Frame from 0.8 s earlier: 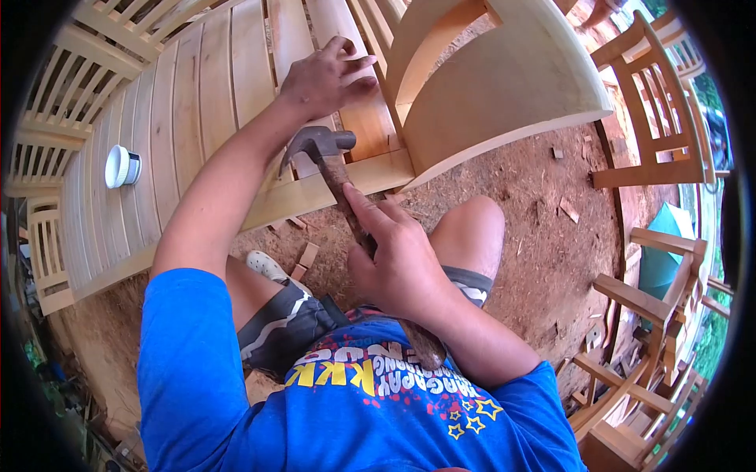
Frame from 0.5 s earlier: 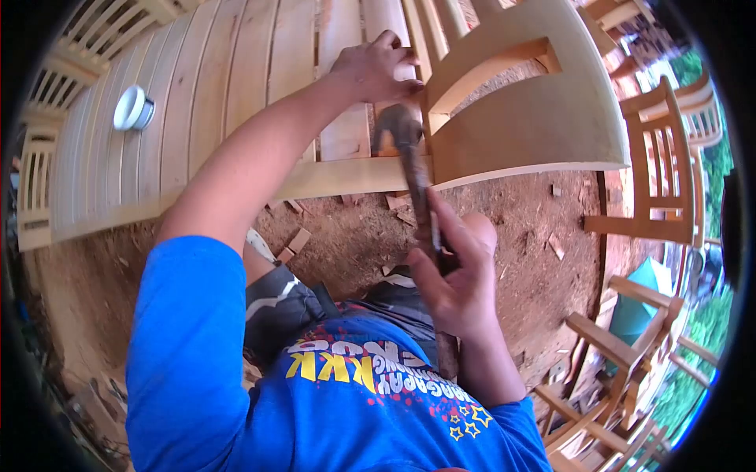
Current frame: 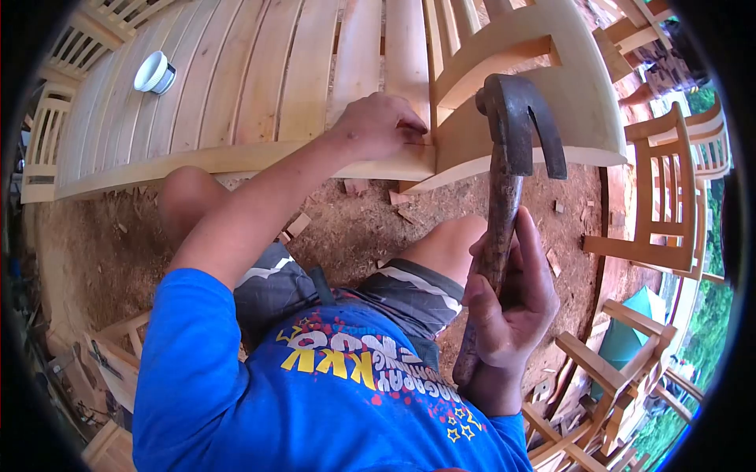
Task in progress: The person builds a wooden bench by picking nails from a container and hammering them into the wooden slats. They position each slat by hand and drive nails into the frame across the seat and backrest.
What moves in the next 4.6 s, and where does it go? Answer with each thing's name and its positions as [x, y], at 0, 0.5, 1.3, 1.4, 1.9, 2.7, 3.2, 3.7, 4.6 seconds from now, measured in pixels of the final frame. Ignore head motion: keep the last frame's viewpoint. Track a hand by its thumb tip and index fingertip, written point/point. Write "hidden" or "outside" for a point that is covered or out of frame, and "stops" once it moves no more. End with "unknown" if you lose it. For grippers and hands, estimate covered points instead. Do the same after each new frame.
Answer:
claw hammer with wooden handle: [506, 195] [511, 195] [416, 237] [415, 229] [403, 216] [379, 174] [378, 171] [382, 170] [412, 164]
left hand: [414, 138]/[421, 133] [414, 137]/[419, 132] [415, 72]/[400, 50] [416, 78]/[397, 55] [417, 74]/[403, 50] [422, 80]/[402, 53] stops
right hand: [471, 282]/[510, 211] [479, 289]/[520, 217] [416, 300]/[428, 244] [415, 291]/[426, 236] [404, 274]/[420, 217] [383, 223]/[389, 165] [383, 222]/[391, 163] [386, 221]/[396, 160] [405, 210]/[424, 157]

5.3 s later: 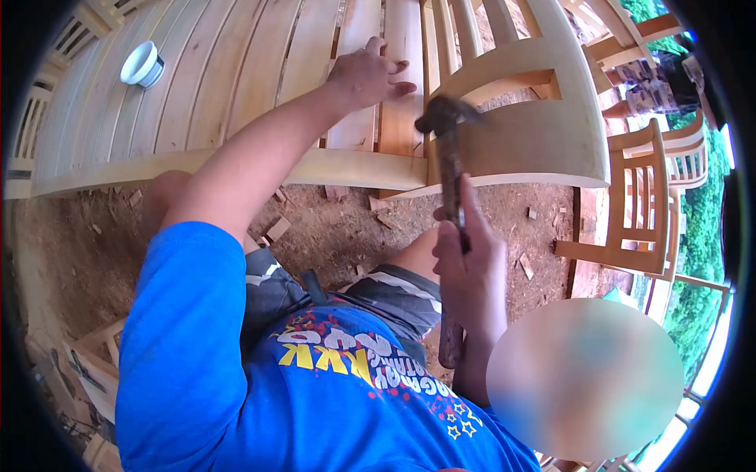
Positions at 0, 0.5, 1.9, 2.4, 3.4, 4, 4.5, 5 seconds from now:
claw hammer with wooden handle: [451, 195] [444, 205] [419, 205] [420, 213] [398, 197] [396, 197] [438, 177] [494, 137]
left hand: [412, 93]/[398, 68] [415, 99]/[399, 73] [411, 89]/[399, 66] [380, 61]/[346, 43] stops
right hand: [447, 228]/[463, 180] [447, 231]/[471, 189] [408, 247]/[434, 208] [412, 257]/[437, 214] [387, 221]/[409, 186] [385, 220]/[407, 187] [419, 225]/[459, 176] [459, 230]/[469, 168]

